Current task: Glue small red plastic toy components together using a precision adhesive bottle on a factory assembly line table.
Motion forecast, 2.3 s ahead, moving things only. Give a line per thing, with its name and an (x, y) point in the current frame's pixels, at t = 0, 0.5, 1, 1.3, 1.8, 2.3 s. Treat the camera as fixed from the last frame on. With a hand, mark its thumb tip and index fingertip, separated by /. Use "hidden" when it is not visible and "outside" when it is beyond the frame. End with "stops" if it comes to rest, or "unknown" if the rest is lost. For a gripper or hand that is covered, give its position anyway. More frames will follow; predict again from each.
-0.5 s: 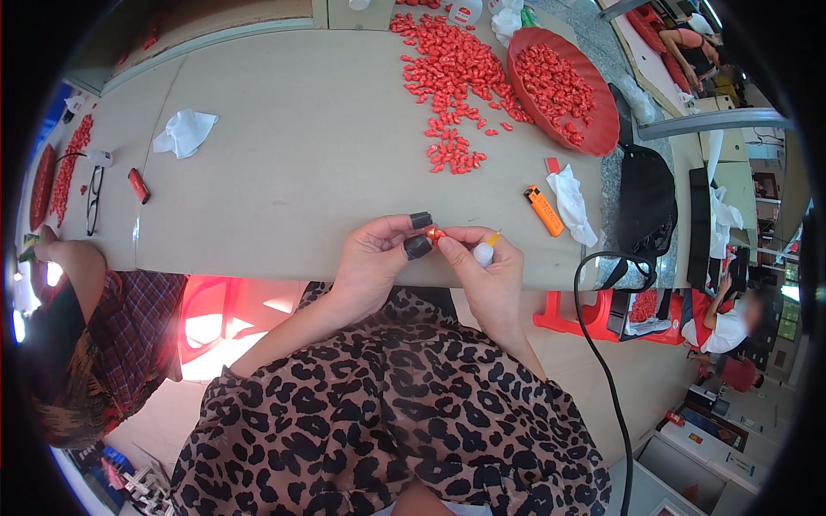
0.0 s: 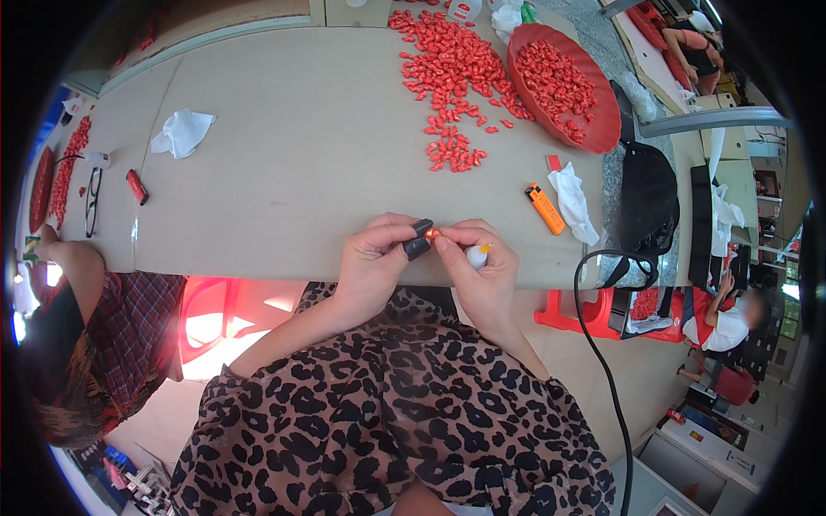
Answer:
white glue bottle with yellow tip: (478, 255) (480, 263) (476, 257) (464, 266) stops
left hand: (421, 245)/(429, 235) (424, 243)/(433, 225) (418, 248)/(432, 237) (411, 256)/(422, 243) stops
right hand: (445, 243)/(444, 237) (447, 250)/(447, 241) (447, 248)/(444, 240) (439, 252)/(437, 245) (433, 260)/(435, 252) (436, 256)/(438, 246)

